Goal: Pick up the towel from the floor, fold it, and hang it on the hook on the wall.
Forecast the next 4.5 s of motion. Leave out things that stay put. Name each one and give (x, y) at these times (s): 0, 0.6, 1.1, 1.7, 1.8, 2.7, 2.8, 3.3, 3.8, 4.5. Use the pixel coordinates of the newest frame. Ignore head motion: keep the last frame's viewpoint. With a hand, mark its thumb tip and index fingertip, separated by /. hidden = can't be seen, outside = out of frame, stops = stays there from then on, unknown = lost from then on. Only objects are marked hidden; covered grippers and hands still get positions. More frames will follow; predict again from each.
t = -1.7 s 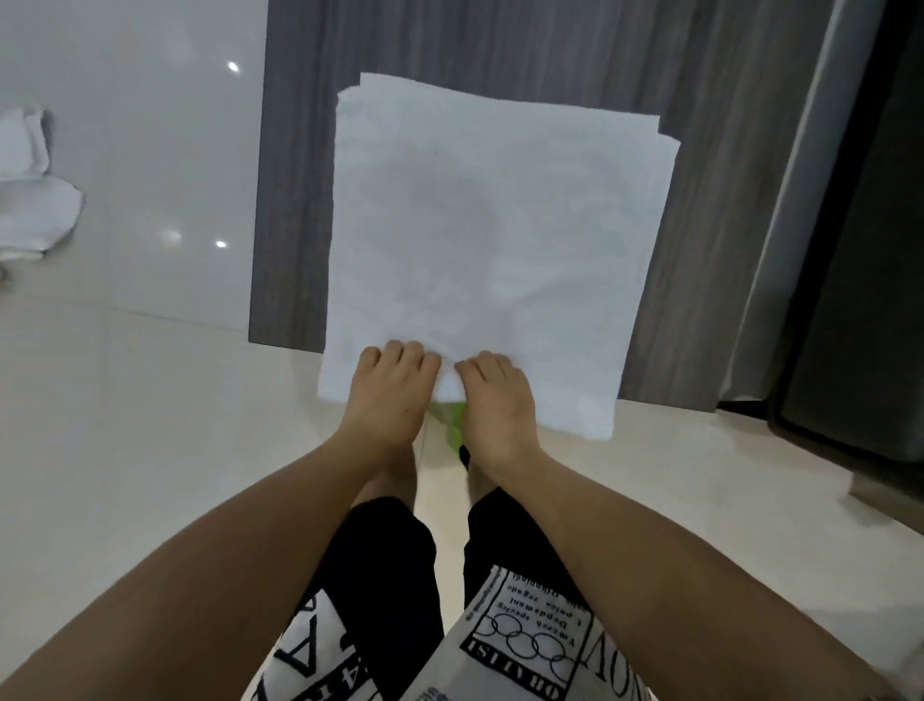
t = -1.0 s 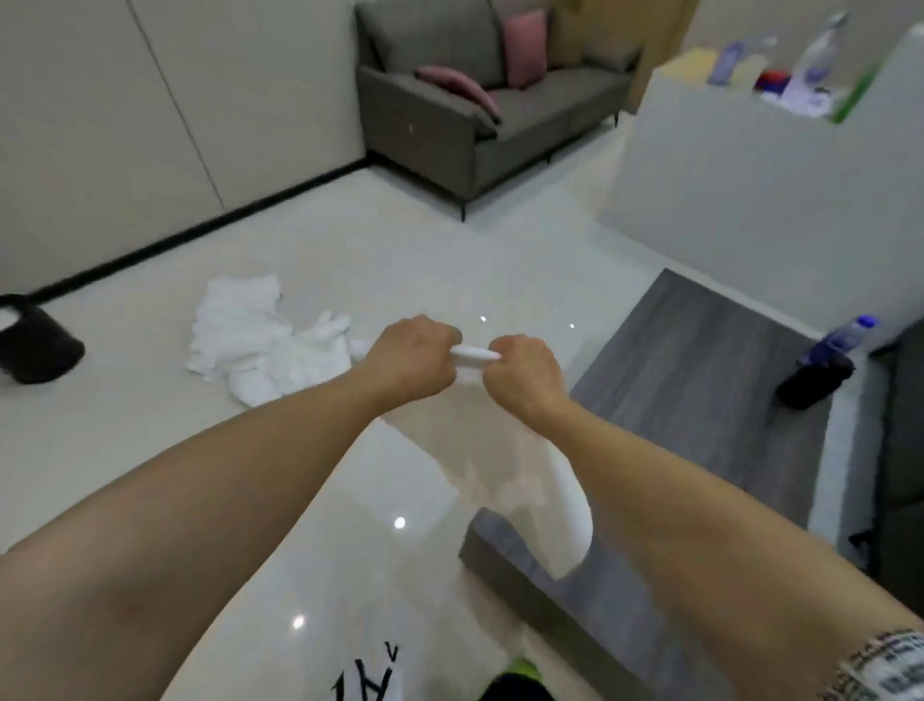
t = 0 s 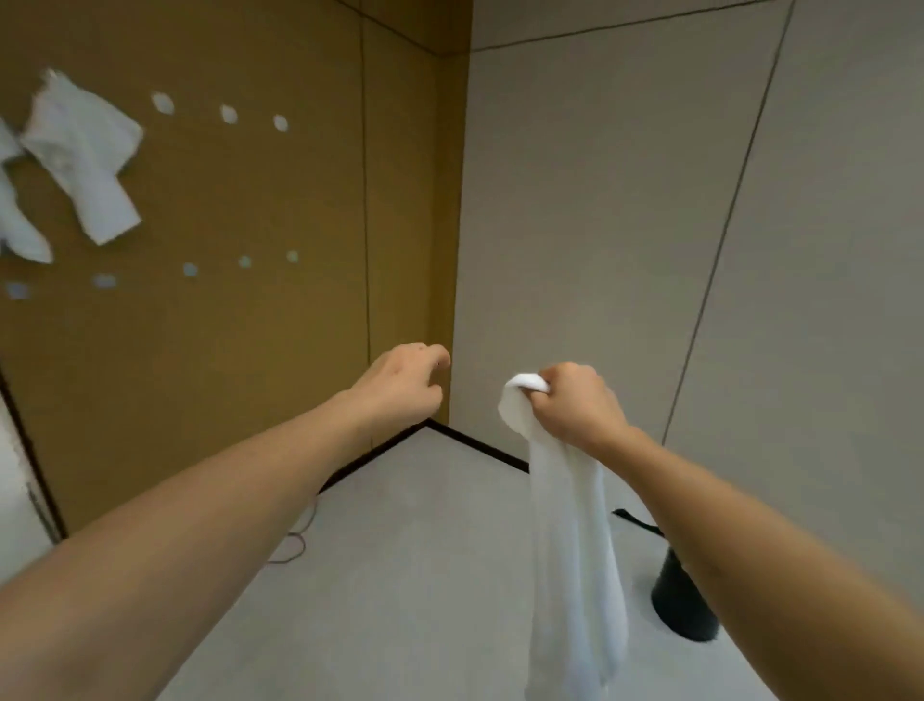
white towel: (573, 542) (284, 329) (199, 282) (221, 230) (224, 224) (189, 176) (189, 175) (196, 187) (201, 177) (189, 154)
left hand: (432, 384)/(450, 358) (277, 291)/(282, 287) (183, 246)/(192, 250) (191, 189)/(191, 194) (184, 178)/(181, 182) (156, 102)/(153, 95) (162, 107)/(159, 102) (175, 131)/(165, 125) (184, 172)/(177, 158) (226, 207)/(229, 201)
right hand: (543, 392)/(551, 408) (274, 279)/(294, 298) (215, 252)/(228, 259) (224, 200)/(227, 205) (216, 187)/(221, 194) (182, 110)/(174, 104) (182, 113)/(174, 102) (179, 137)/(174, 124) (201, 179)/(196, 165) (247, 219)/(247, 206)

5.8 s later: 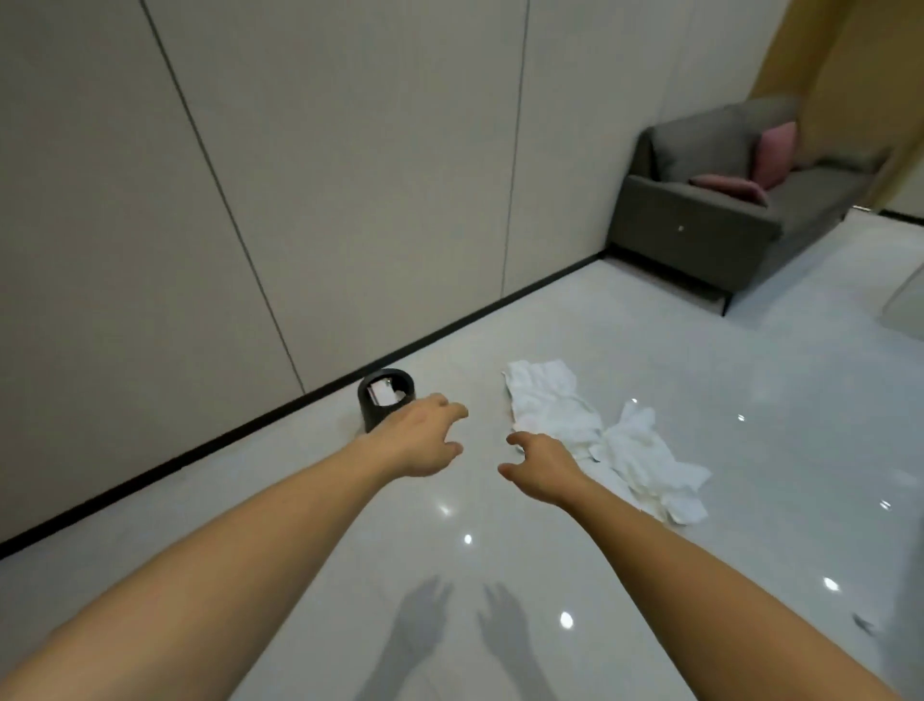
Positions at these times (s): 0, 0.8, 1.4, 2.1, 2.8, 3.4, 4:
white towel: (567, 422) (567, 422) (567, 422) (572, 415) (659, 343) (724, 236) outside
left hand: (462, 442)/(465, 406) (571, 354)/(571, 353) (592, 378)/(585, 379) (584, 432)/(575, 435) (662, 301)/(676, 301) (773, 158)/(789, 165) outside
right hand: (498, 467)/(510, 436) (593, 388)/(602, 395) (616, 405)/(615, 411) (623, 470)/(622, 476) (665, 313)/(661, 300) (790, 192)/(805, 195) outside

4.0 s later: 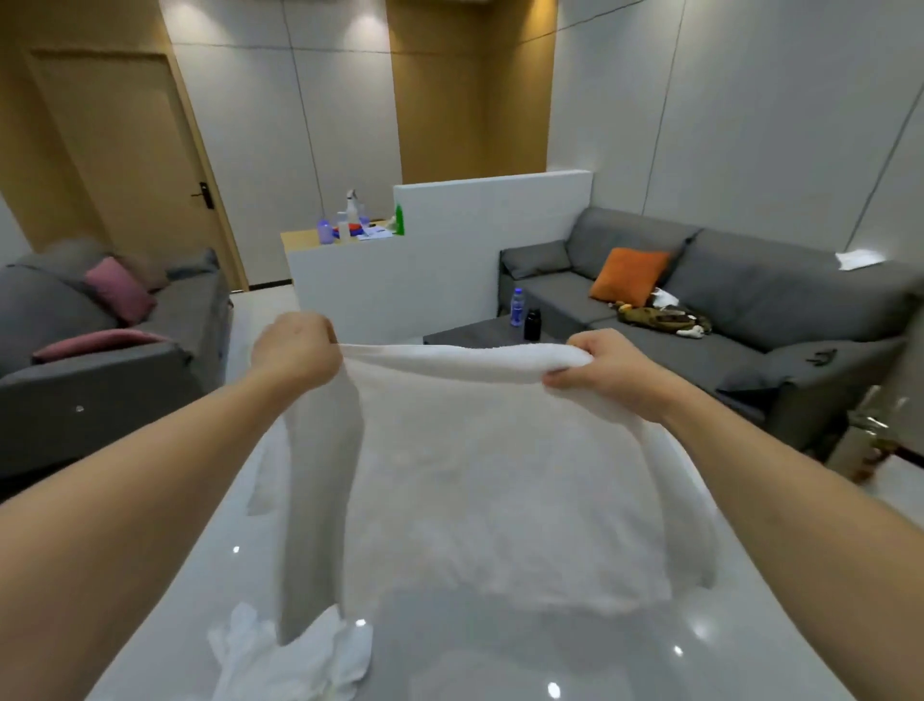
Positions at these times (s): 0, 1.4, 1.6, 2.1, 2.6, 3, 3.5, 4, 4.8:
white towel: (491, 477) (714, 284) (701, 286) (658, 282) (585, 273) (553, 229) (574, 274) (607, 373) (573, 403)
left hand: (322, 348)/(335, 348) (724, 219)/(720, 223) (696, 215)/(691, 218) (632, 188)/(624, 191) (529, 210)/(523, 213) (510, 165)/(504, 170) (543, 256)/(540, 260) (602, 385)/(596, 386) (530, 389)/(516, 391)
right hand: (545, 382)/(562, 378) (727, 230)/(731, 255) (716, 219)/(720, 243) (688, 221)/(699, 225) (609, 205)/(616, 206) (586, 171)/(591, 167) (614, 243)/(615, 240) (665, 358)/(666, 359) (581, 363)/(583, 362)

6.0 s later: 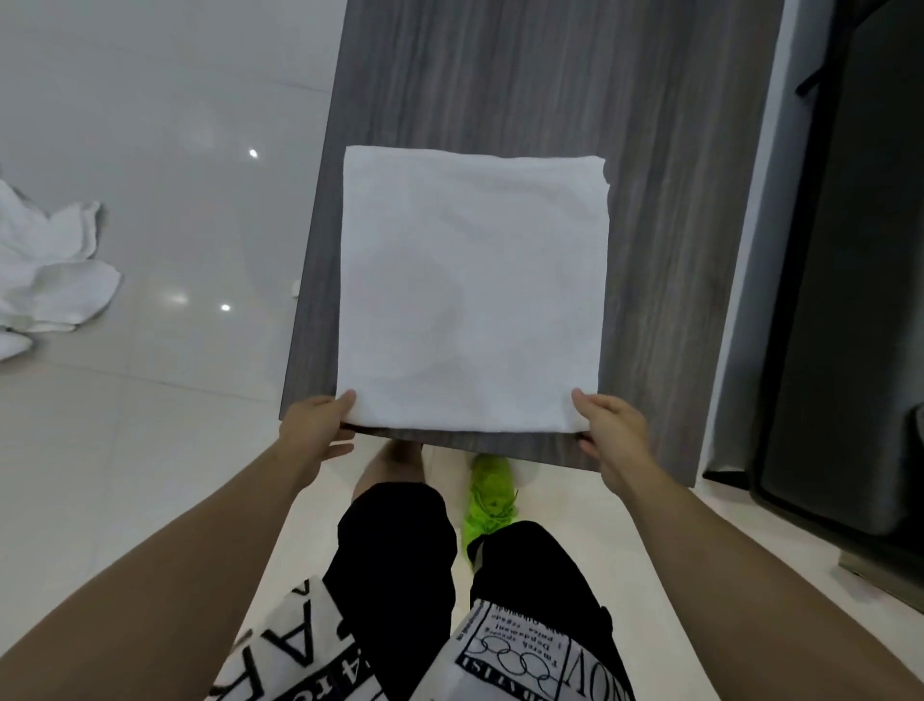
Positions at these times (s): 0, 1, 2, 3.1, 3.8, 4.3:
white towel: (474, 292) (485, 322) (490, 335) (501, 355) (395, 525) hidden
left hand: (353, 394)/(347, 406) (368, 399)/(357, 413) (379, 390)/(365, 394) (501, 459)/(500, 467) (250, 491)/(267, 461) unknown
right hand: (573, 391)/(578, 399) (600, 422)/(600, 419) (608, 380)/(610, 403) (583, 488)/(574, 476) (473, 594)/(483, 595) unknown

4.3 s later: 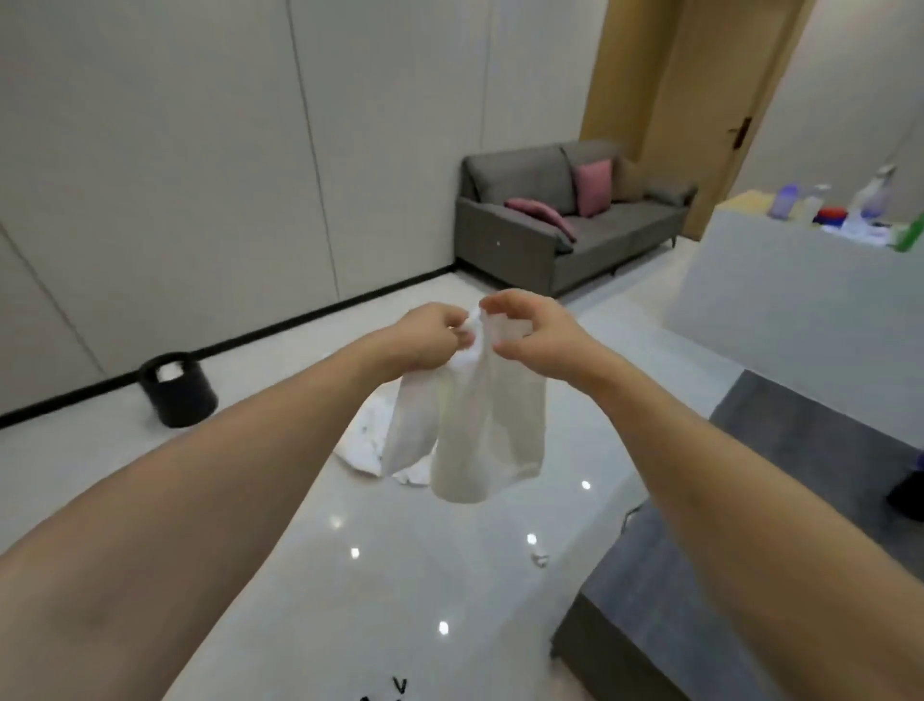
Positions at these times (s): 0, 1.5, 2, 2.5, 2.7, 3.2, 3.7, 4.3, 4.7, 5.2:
white towel: (474, 412) outside hidden hidden hidden hidden hidden hidden hidden hidden

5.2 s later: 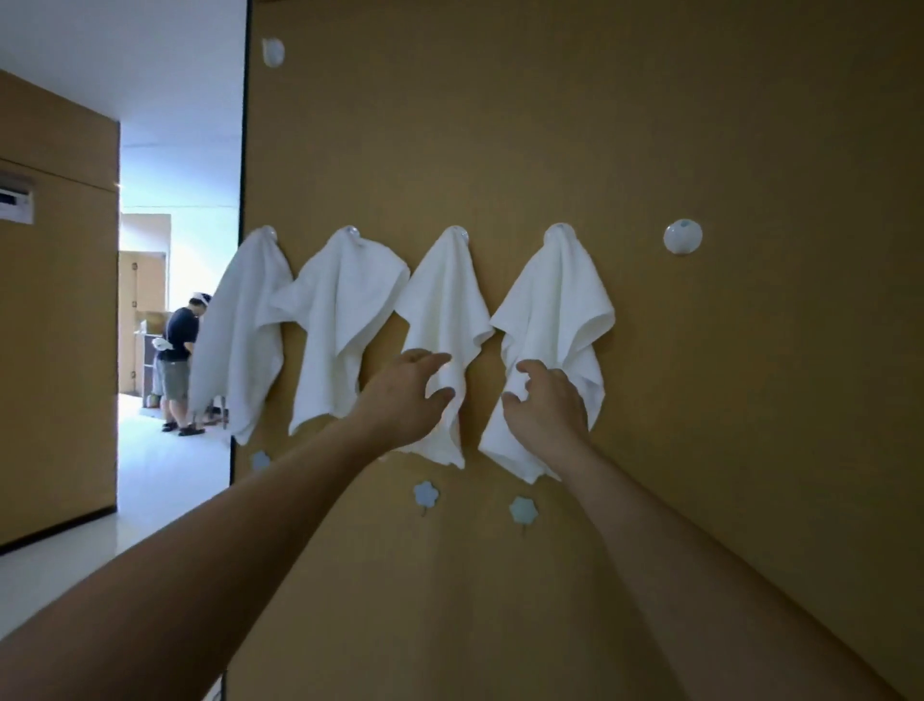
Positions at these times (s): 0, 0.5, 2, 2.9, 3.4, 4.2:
left hand: (450, 387)/(446, 350) outside unknown
right hand: (509, 387)/(516, 365) outside unknown

